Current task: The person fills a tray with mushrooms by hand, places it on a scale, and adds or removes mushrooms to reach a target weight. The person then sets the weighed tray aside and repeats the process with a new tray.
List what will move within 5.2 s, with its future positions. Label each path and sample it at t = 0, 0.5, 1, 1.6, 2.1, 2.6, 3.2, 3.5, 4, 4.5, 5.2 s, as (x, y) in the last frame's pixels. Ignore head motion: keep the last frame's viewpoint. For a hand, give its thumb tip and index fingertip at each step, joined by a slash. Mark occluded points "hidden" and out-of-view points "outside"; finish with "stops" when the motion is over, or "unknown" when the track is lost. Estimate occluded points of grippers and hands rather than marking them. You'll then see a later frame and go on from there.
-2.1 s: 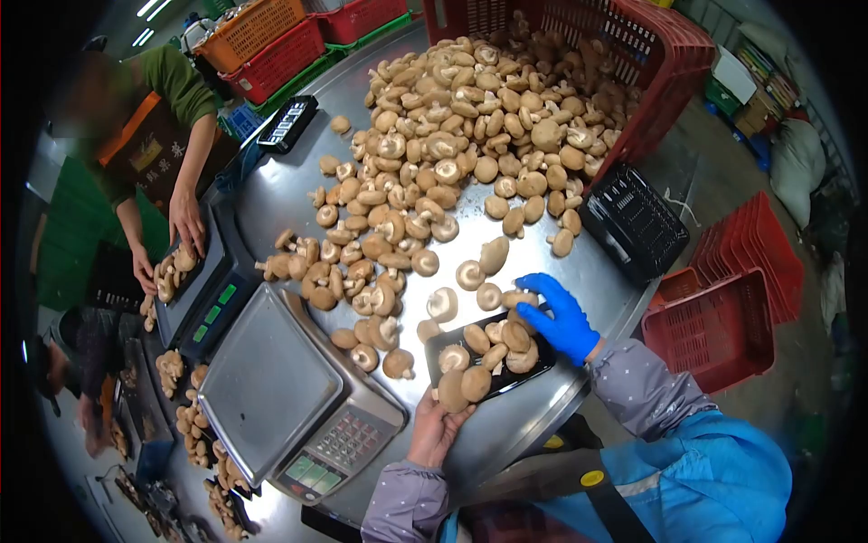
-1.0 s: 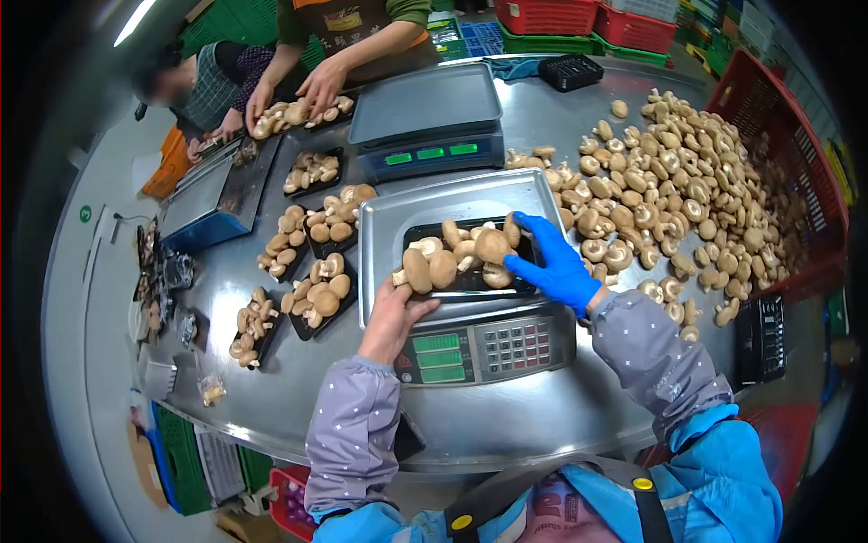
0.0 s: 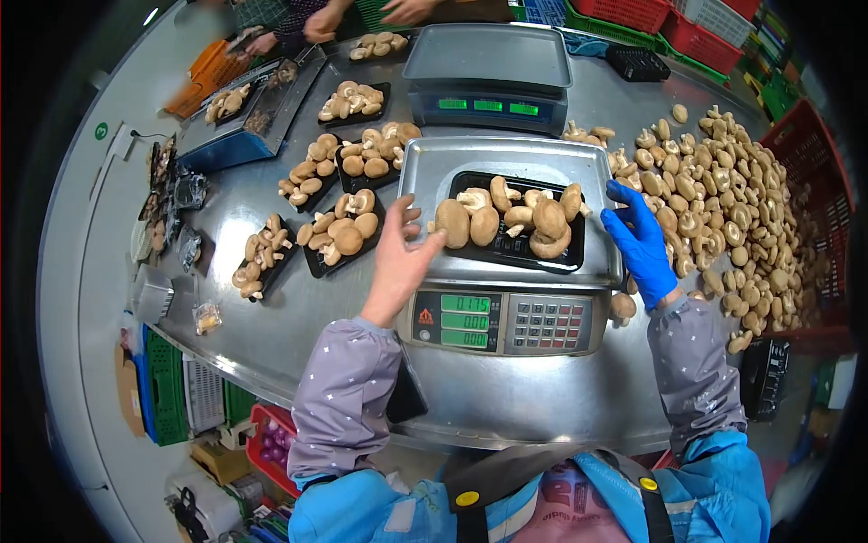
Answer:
black plastic mushroom tray: (515, 221) (515, 221) (517, 223) (524, 220) (454, 170) (247, 188) (241, 223) stops
black plastic mushroom tray: (765, 379) (765, 379) (765, 379) (765, 379) hidden hidden hidden hidden (765, 382) (766, 383) (661, 354)
brown shiitake mushroom: (452, 223) (447, 208) (477, 231) (186, 221) (186, 221) (186, 221) (186, 221) hidden hidden hidden hidden
left hand: (439, 232)/(412, 201) (440, 215)/(431, 187) (474, 200)/(467, 181) (456, 238)/(457, 218) (391, 214)/(388, 189) (227, 222)/(221, 213) (232, 267)/(230, 256) (218, 239)/(216, 234) (407, 187)/(407, 170) (623, 300)/(618, 283) (633, 372)/(634, 372)
right hand: (606, 217)/(611, 186) (544, 241)/(544, 194) (535, 223)/(558, 178) (581, 212)/(602, 182) (530, 168)/(539, 136) (553, 172)/(559, 148) (620, 197)/(625, 179) (731, 296)/(737, 286) (759, 391)/(765, 386) (762, 395)/(763, 395) (684, 381)/(689, 370)

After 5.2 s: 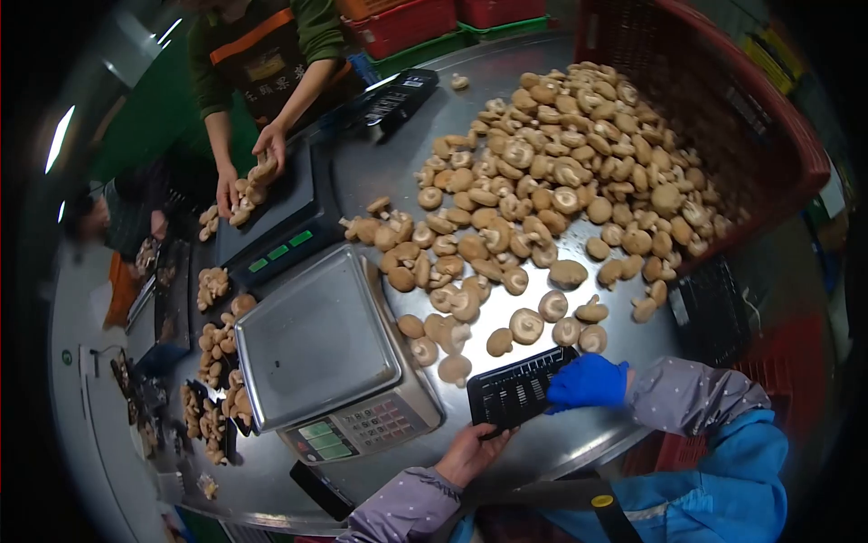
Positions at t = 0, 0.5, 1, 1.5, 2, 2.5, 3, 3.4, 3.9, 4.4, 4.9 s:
black plastic mushroom tray: (522, 390) (494, 328) (498, 330) (523, 361) (502, 385) (312, 358) (309, 359) (309, 359) (309, 359) (308, 359) (244, 376)
handful of shiitake mushrooms: (373, 228) (352, 225) (409, 272) (495, 291) (582, 301) hidden hidden hidden hidden hidden hidden
brown shiitake mushroom: hidden hidden hidden hidden hidden (472, 316) (444, 309) (236, 349) (266, 363) stops
left hand: (493, 423)/(505, 416) (473, 371)/(472, 359) (473, 369)/(472, 356) (504, 397)/(500, 372) (469, 433)/(468, 405) (289, 404)/(286, 375) (265, 411)/(261, 389) (269, 414)/(258, 390) (251, 423)/(243, 402) (280, 405)/(275, 385) (237, 428)/(223, 403)
right hand: (554, 411)/(555, 396) (359, 238)/(352, 215) (399, 281)/(395, 270) (495, 298)/(488, 272) (580, 296)/(580, 282) (465, 332)/(467, 307) (444, 314)/(440, 297) (239, 360)/(225, 349) (291, 331)/(288, 319) (317, 336)/(325, 304) (232, 378)/(232, 346)

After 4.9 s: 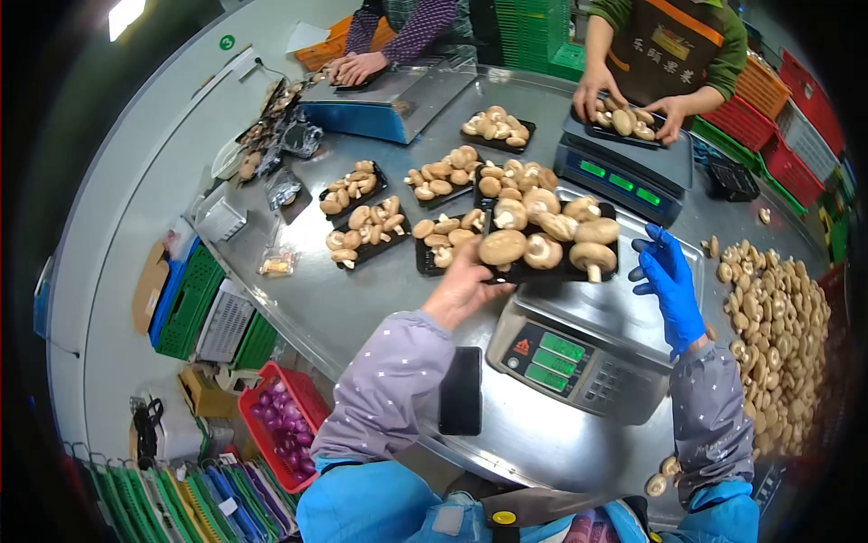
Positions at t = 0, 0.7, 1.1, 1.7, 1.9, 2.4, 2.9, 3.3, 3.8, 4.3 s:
black plastic mushroom tray: (549, 240) (286, 224) (294, 219) (305, 210) stops
black plastic mushroom tray: (759, 494) (759, 494) (759, 494) (759, 494) (759, 494) (759, 494) (762, 493) (760, 495) (706, 487) (734, 426)
left hand: (492, 273)/(486, 234) (285, 248)/(270, 243) (295, 238)/(289, 235) (318, 217)/(318, 210) (382, 185)/(379, 176) (639, 294)/(636, 277) (656, 449)/(656, 442) (715, 465)/(714, 446) (687, 485)/(675, 483) (726, 404)/(727, 397)
right hand: (645, 257)/(647, 230) (656, 281)/(657, 268) (677, 290)/(678, 280) (752, 397)/(759, 389) (748, 485)/(768, 477) (740, 509)/(750, 505) (745, 507)/(749, 507) (744, 508)/(744, 508) (702, 521)/(704, 517) (775, 416)/(779, 411)

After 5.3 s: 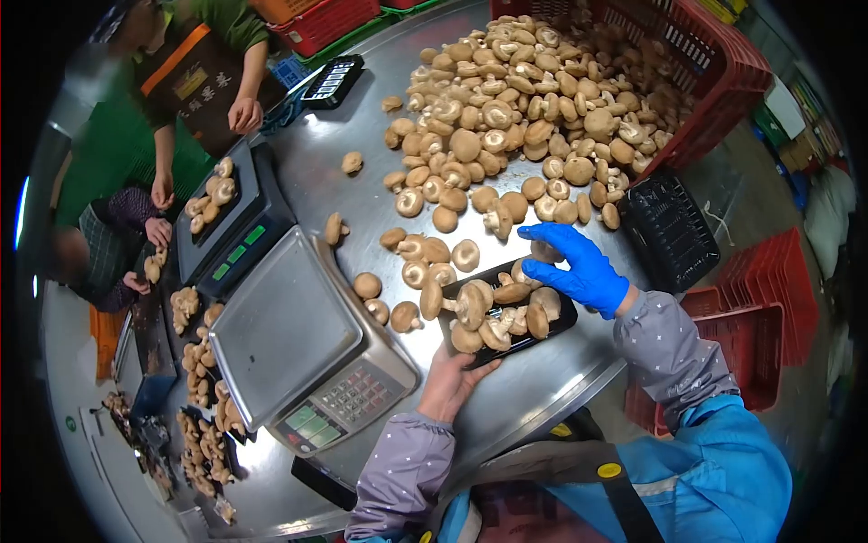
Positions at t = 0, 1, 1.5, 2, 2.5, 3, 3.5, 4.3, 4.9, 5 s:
black plastic mushroom tray: (507, 311) (289, 337) stops
brown shiitake mushroom: hidden (250, 342) (250, 342) (232, 357) (240, 351) stops
brown shiitake mushroom: hidden (389, 244) (389, 244) (394, 255) (353, 271) (450, 217) (454, 229) hidden hidden hidden
brown shiitake mushroom: hidden hidden hidden hidden hidden hidden hidden (269, 277) (249, 347) (249, 347)
left hand: (475, 357)/(468, 324) (260, 391)/(241, 362) (237, 403)/(231, 382) (238, 360)/(220, 339) (235, 361)/(229, 346) (220, 398)/(223, 382) (370, 469)/(374, 464) (402, 480)/(400, 477) stops
right hand: (530, 272)/(527, 236) (309, 291)/(317, 268) (311, 297)/(318, 278) (321, 304)/(324, 288) (274, 320)/(278, 297) (392, 255)/(402, 221) (419, 248)/(413, 233) (244, 315)/(236, 281) (239, 337)/(224, 306) (268, 316)/(253, 287)

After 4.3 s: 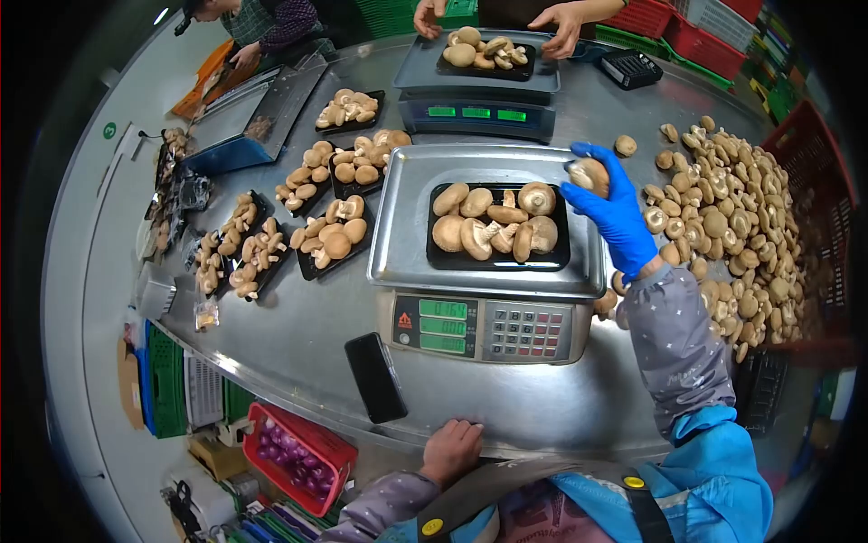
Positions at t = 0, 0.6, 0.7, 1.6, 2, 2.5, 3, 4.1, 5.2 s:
black plastic mushroom tray: (498, 227) (498, 227) (498, 227) (491, 225) (325, 278) (278, 302) (274, 288) stops
black plastic mushroom tray: (759, 391) (759, 391) (759, 391) (759, 391) (759, 391) (759, 391) (759, 391) (748, 359) (666, 322)
brown shiitake mushroom: (587, 178) (479, 207) (479, 207) (479, 207) (479, 207) (479, 207) hidden hidden hidden
left hand: (477, 435)/(479, 431) (476, 436)/(476, 432) (477, 437)/(475, 433) (428, 255)/(425, 221) (290, 329)/(278, 305) (270, 346)/(261, 335) (262, 336)/(257, 333) (628, 383)/(625, 364) (648, 324)/(647, 319)
right hand: (569, 188)/(576, 151) (542, 200)/(550, 158) (580, 211)/(590, 175) (542, 232)/(564, 196) (452, 264)/(456, 216) (579, 273)/(581, 244) (741, 390)/(760, 380) (742, 411)/(744, 408) (689, 354)/(689, 351)

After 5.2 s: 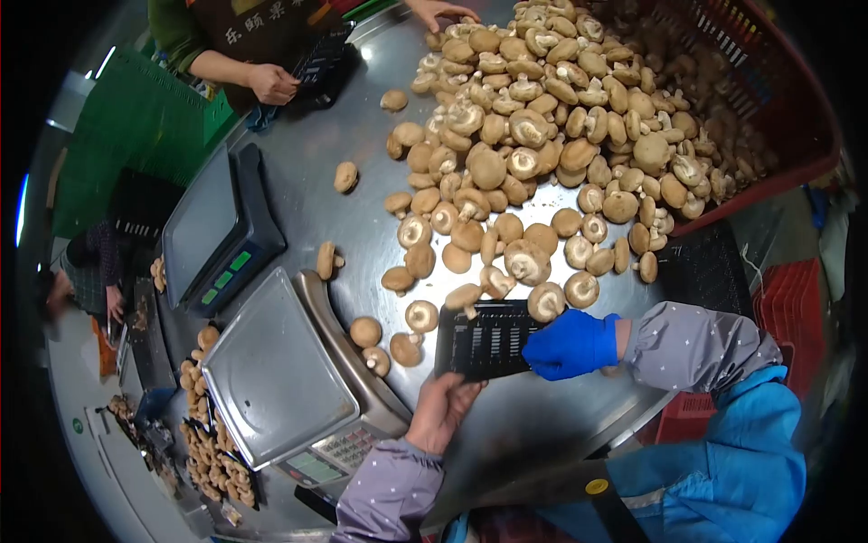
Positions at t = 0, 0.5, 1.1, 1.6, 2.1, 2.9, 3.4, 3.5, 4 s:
black plastic mushroom tray: (494, 339) (515, 232) (505, 276) (512, 336) (355, 396) (272, 396) stops
handful of shiitake mushrooms: hidden (486, 97) (489, 239) (603, 273) (541, 313) hidden hidden hidden hidden
brown shiitake mushroom: hidden hidden hidden (585, 369) (585, 369) (286, 427) (241, 425) (239, 419) (246, 380)
left hand: (459, 370)/(464, 356) (475, 269)/(479, 254) (488, 315)/(484, 286) (477, 391)/(472, 363) (320, 449)/(317, 421) (239, 449)/(231, 426) (246, 446)/(236, 422) (245, 447)/(235, 424) (239, 449)/(227, 428)
right hand: (537, 365)/(538, 359) (468, 104)/(464, 71) (492, 276)/(477, 238) (591, 281)/(592, 235) (526, 315)/(529, 268) (301, 434)/(280, 403) (246, 432)/(232, 416) (243, 425)/(233, 413) (241, 374)/(233, 345)

